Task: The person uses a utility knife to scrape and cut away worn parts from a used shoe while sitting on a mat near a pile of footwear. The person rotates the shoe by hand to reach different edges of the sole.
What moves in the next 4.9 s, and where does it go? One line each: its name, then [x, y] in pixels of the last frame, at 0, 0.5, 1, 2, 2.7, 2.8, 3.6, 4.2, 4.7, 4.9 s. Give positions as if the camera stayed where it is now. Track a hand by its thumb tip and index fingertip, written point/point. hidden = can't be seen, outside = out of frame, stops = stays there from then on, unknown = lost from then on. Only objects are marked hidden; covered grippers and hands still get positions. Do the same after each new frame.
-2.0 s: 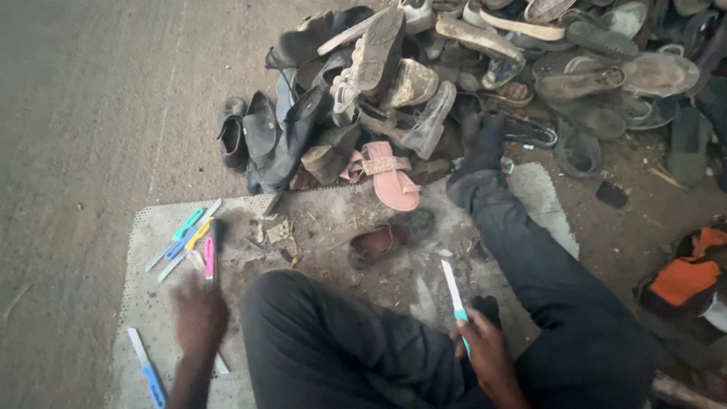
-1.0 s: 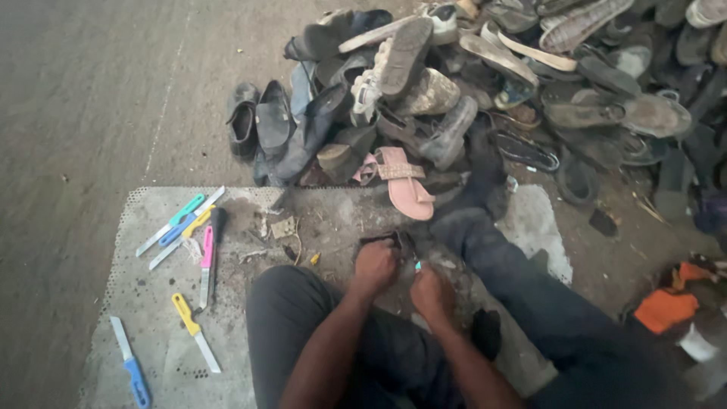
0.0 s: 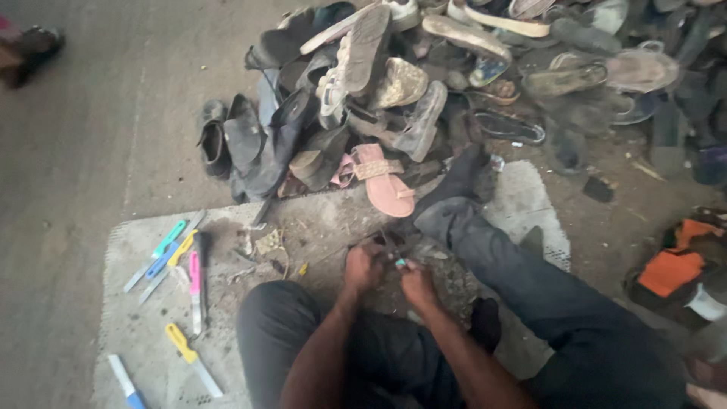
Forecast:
teal-handled utility knife: [399, 261] [395, 281] [391, 286] hidden [416, 298] [420, 319] [411, 310] [423, 295] [411, 280] [407, 277]
dark buckle-strap shoe with red lining: [386, 241] [386, 244] [388, 244] [390, 237] [404, 250] [403, 247] [402, 245] [366, 262] [357, 258] [356, 259]
left hand: [388, 261]/[387, 254] [388, 257]/[388, 250] [389, 256]/[388, 248] [391, 260]/[393, 254] [412, 259]/[410, 269] [410, 258]/[412, 261] [411, 253]/[412, 257] [408, 288]/[407, 279] [399, 248]/[397, 246] [400, 250]/[396, 248]
right hand: [400, 267]/[401, 268] [396, 287]/[393, 290] [392, 295]/[387, 296] [405, 287]/[407, 284] [413, 312]/[417, 302] [419, 330]/[421, 319] [408, 313]/[410, 306] [424, 300]/[427, 296] [408, 284]/[411, 279] [403, 305]/[403, 279]

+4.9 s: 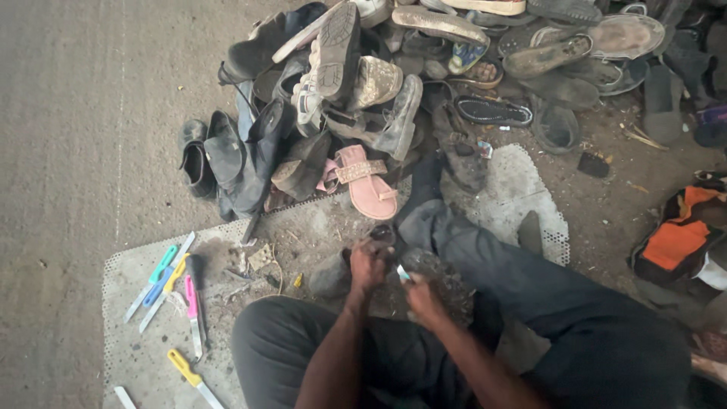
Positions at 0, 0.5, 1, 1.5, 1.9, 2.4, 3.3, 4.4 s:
teal-handled utility knife: [403, 275] [396, 270] [406, 282] [404, 293] [397, 314] [397, 305] [399, 270] [392, 317]
dark buckle-strap shoe with red lining: [349, 262] [354, 267] [360, 262] [368, 256] [369, 247] [374, 242] [373, 233] [372, 240]
left hand: [391, 250]/[388, 248] [383, 238]/[380, 235] [376, 239]/[379, 238] [372, 234]/[373, 231] [365, 231]/[369, 229] [370, 269]/[371, 261] [383, 250]/[379, 249] [370, 245]/[376, 244]
right hand: [401, 304]/[400, 278] [396, 271]/[397, 266] [408, 288]/[407, 287] [406, 298]/[402, 292] [397, 320]/[399, 317] [400, 310]/[401, 305] [406, 275]/[402, 268] [390, 322]/[394, 317]

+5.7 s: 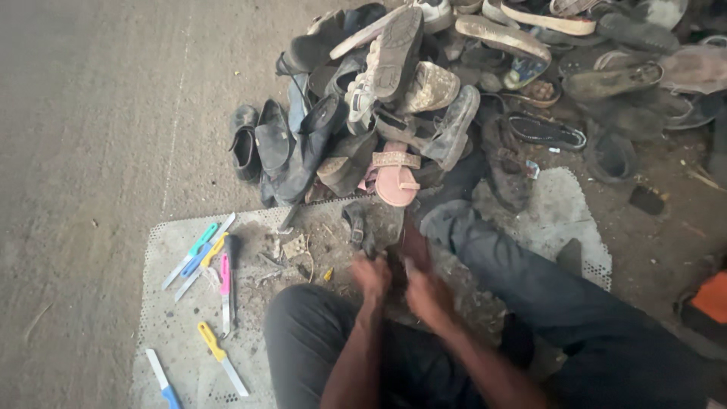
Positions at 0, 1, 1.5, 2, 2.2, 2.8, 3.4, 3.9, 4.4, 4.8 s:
teal-handled utility knife: hidden [458, 310] [420, 242] [416, 263] [418, 259] [518, 203] [452, 277] [447, 292] [676, 135] [468, 119]
dark buckle-strap shoe with red lining: [366, 241] [324, 245] [361, 245] [381, 256] [382, 250] [373, 245] [354, 230] hidden hidden hidden
dusty gray sneaker: [452, 128] [452, 128] [452, 128] [452, 128] [452, 128] [452, 128] [452, 128] [452, 128] [452, 128] [445, 110]
tan and red insole: [412, 241] [417, 247] [411, 254] [406, 260] [420, 285] [495, 227] hidden hidden hidden hidden
dark rubber shoe sole: hidden [410, 242] [412, 252] [411, 285] [422, 273] [414, 279] [414, 279] [424, 295] [530, 147] hidden
left hand: [379, 254]/[371, 256] [361, 259]/[352, 263] [386, 257]/[379, 256] [406, 274]/[393, 268] [405, 280]/[391, 280] [396, 275]/[384, 275] [375, 241]/[361, 236] [446, 255]/[442, 236] [376, 219]/[375, 222] [384, 219]/[382, 217]
right hand: [415, 283]/[407, 262] [462, 326]/[459, 312] [416, 249]/[424, 251] [412, 276]/[412, 280] [420, 272]/[418, 273] [514, 225]/[511, 229] [441, 286]/[434, 285] [436, 303]/[444, 298] [530, 225]/[534, 225] [437, 126]/[456, 137]

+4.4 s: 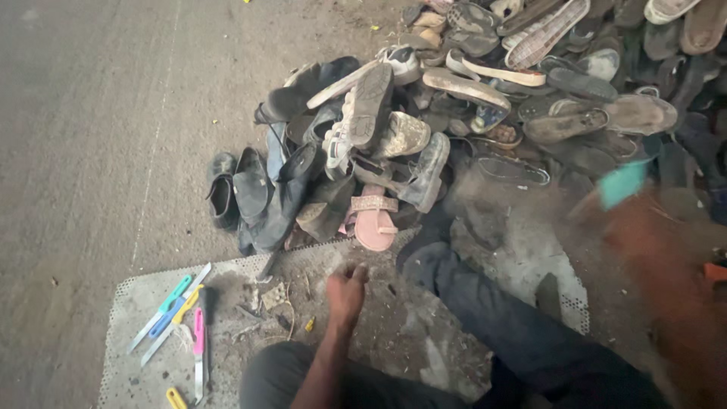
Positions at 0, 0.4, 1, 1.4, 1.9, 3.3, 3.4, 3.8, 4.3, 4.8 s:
teal-handled utility knife: [621, 185] [443, 170] [411, 331] [459, 316] [433, 315] [415, 317] [419, 335] [409, 334] [399, 330] [434, 352]
dusty gray sneaker: [426, 173] [425, 165] [390, 324] [392, 308] [400, 294] [405, 285] [402, 286] [400, 288] [401, 307] [434, 323]
left hand: [362, 265]/[360, 268] [369, 265]/[367, 263] [357, 309]/[356, 303] [394, 342]/[389, 327] [390, 306]/[383, 294] [390, 310]/[391, 305] [390, 309]/[389, 305] [388, 304]/[389, 297] [397, 310]/[400, 302] [432, 316]/[434, 313]
right hand: [506, 267]/[510, 267] [416, 176]/[433, 186] [393, 340]/[411, 351] [449, 314]/[451, 336] [433, 323]/[437, 322] [422, 337]/[419, 321] [423, 344]/[419, 329] [409, 337]/[410, 331] [401, 346]/[400, 341] [431, 366]/[433, 363]

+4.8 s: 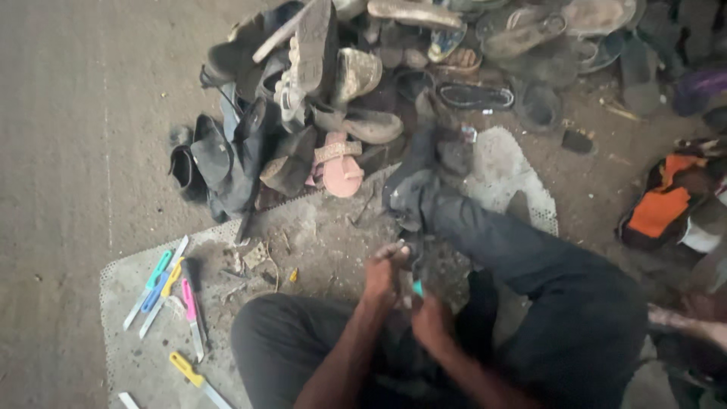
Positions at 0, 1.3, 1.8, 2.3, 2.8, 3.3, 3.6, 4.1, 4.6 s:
teal-handled utility knife: [418, 287] [418, 299] [409, 263] [402, 286] [399, 273] [395, 279] [387, 280] [395, 298] [397, 266]
dusty gray sneaker: [406, 257] [402, 247] [350, 256] [357, 251] [363, 260] [366, 251] [364, 250] [374, 243] [371, 229]
left hand: [407, 253]/[410, 250] [401, 284]/[405, 274] [395, 245]/[390, 244] [382, 226]/[380, 236] [384, 259]/[382, 252] [376, 251]/[376, 252] [369, 248]/[371, 246] [375, 261]/[362, 235] [381, 233]/[371, 241]
right hand: [416, 300]/[418, 297] [420, 308]/[413, 302] [409, 266]/[413, 263] [404, 290]/[406, 288] [404, 281]/[400, 274] [397, 287]/[399, 287] [388, 289]/[390, 291] [392, 306]/[394, 302] [404, 274]/[398, 266]

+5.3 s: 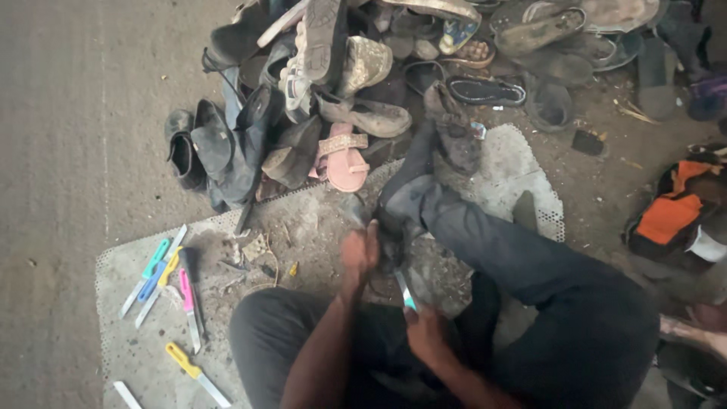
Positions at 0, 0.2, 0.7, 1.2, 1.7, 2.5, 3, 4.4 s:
teal-handled utility knife: [409, 301] [404, 291] [408, 319] hidden hidden [429, 256] [428, 261] [421, 249]
dusty gray sneaker: [377, 234] [380, 232] [378, 232] [371, 228] [366, 225] [334, 206] [365, 215] [475, 251]
left hand: [376, 232]/[375, 232] [372, 233]/[376, 227] [366, 231]/[359, 233] [355, 230]/[351, 233] [358, 233]/[357, 236] [342, 227]/[333, 221] [385, 238]/[370, 222] [485, 250]/[479, 242]
right hand: [407, 308]/[411, 305] [400, 305]/[404, 299] [405, 322]/[406, 322] [392, 223]/[391, 220] [396, 236]/[394, 234] [434, 270]/[434, 262] [432, 266]/[428, 256] [407, 263]/[415, 263]

